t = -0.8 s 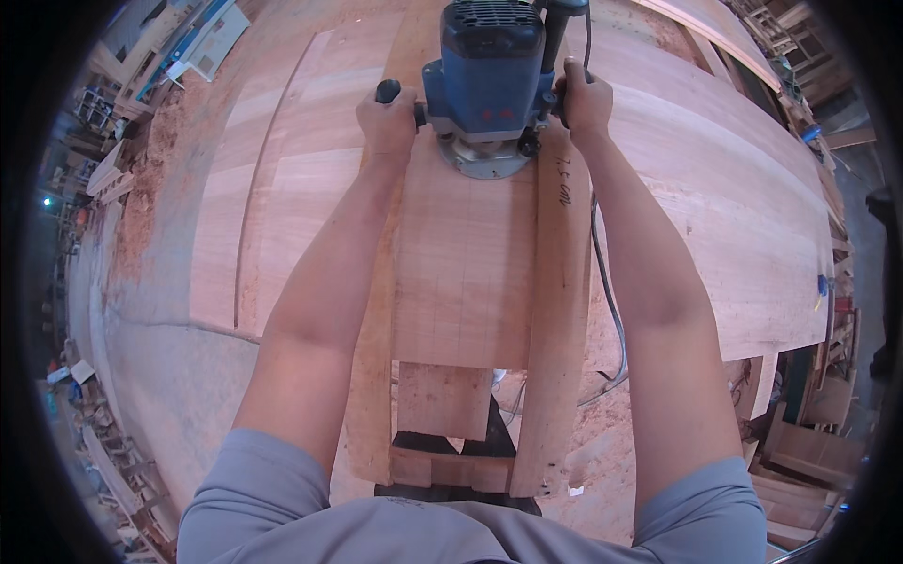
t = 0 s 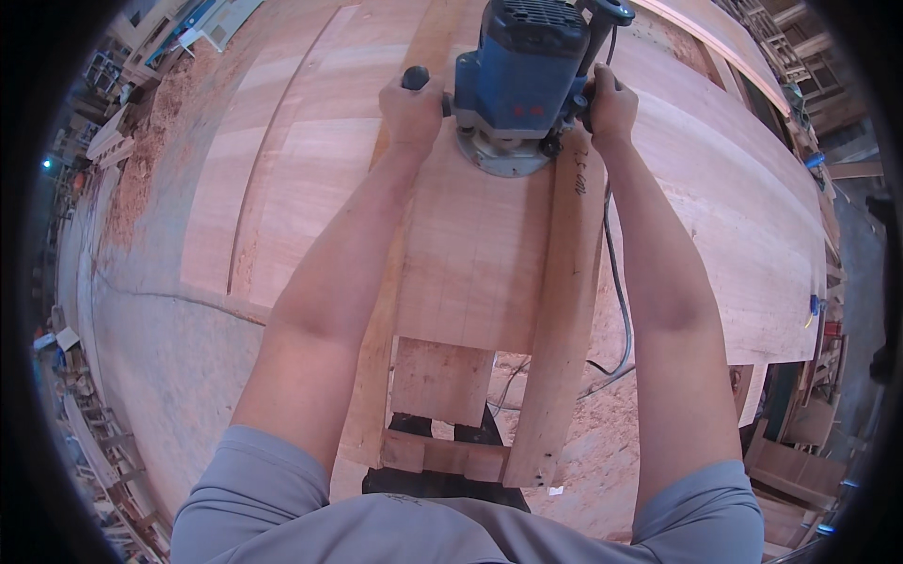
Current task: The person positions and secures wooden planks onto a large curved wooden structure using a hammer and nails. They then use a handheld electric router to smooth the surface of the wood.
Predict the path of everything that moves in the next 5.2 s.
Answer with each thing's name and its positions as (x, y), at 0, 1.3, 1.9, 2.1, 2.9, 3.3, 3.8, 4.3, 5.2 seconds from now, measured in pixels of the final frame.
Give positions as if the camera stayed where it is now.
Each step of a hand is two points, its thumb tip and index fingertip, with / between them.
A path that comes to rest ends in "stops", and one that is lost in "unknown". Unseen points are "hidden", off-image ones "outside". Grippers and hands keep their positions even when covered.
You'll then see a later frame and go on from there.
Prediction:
left hand: (434, 80)/(433, 92) (431, 97)/(430, 107) (426, 111)/(425, 122) (426, 108)/(425, 120) (424, 118)/(421, 131) (423, 123)/(423, 132) (418, 129)/(414, 140) (413, 136)/(412, 148) (413, 148)/(417, 161)
right hand: (598, 62)/(583, 87) (602, 83)/(586, 108) (599, 93)/(582, 122) (599, 90)/(583, 120) (601, 98)/(584, 124) (605, 104)/(586, 129) (599, 107)/(583, 130) (596, 114)/(576, 139) (605, 124)/(585, 150)

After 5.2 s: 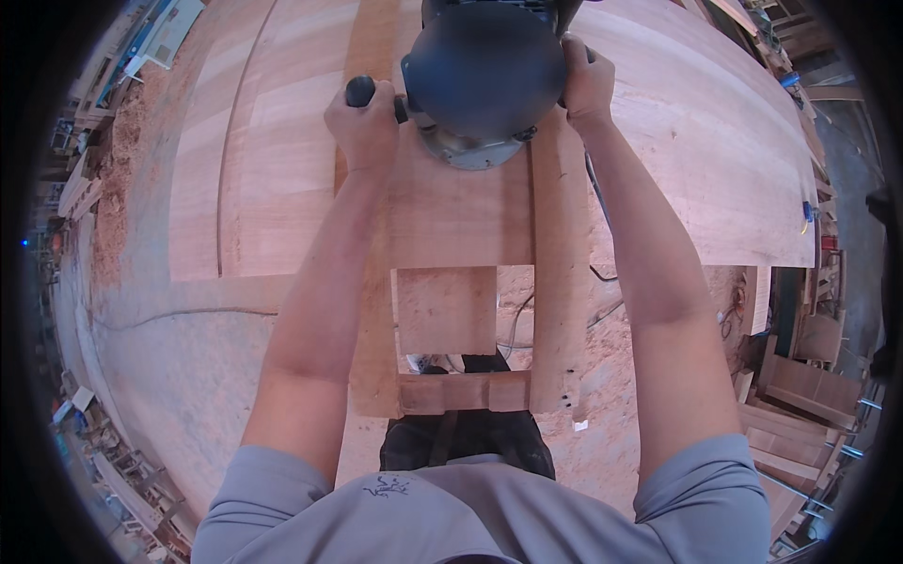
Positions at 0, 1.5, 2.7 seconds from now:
left hand: (380, 85)/(386, 97) (381, 100)/(384, 111) (380, 121)/(385, 134)
right hand: (566, 35)/(551, 62) (570, 48)/(557, 68) (572, 63)/(557, 87)

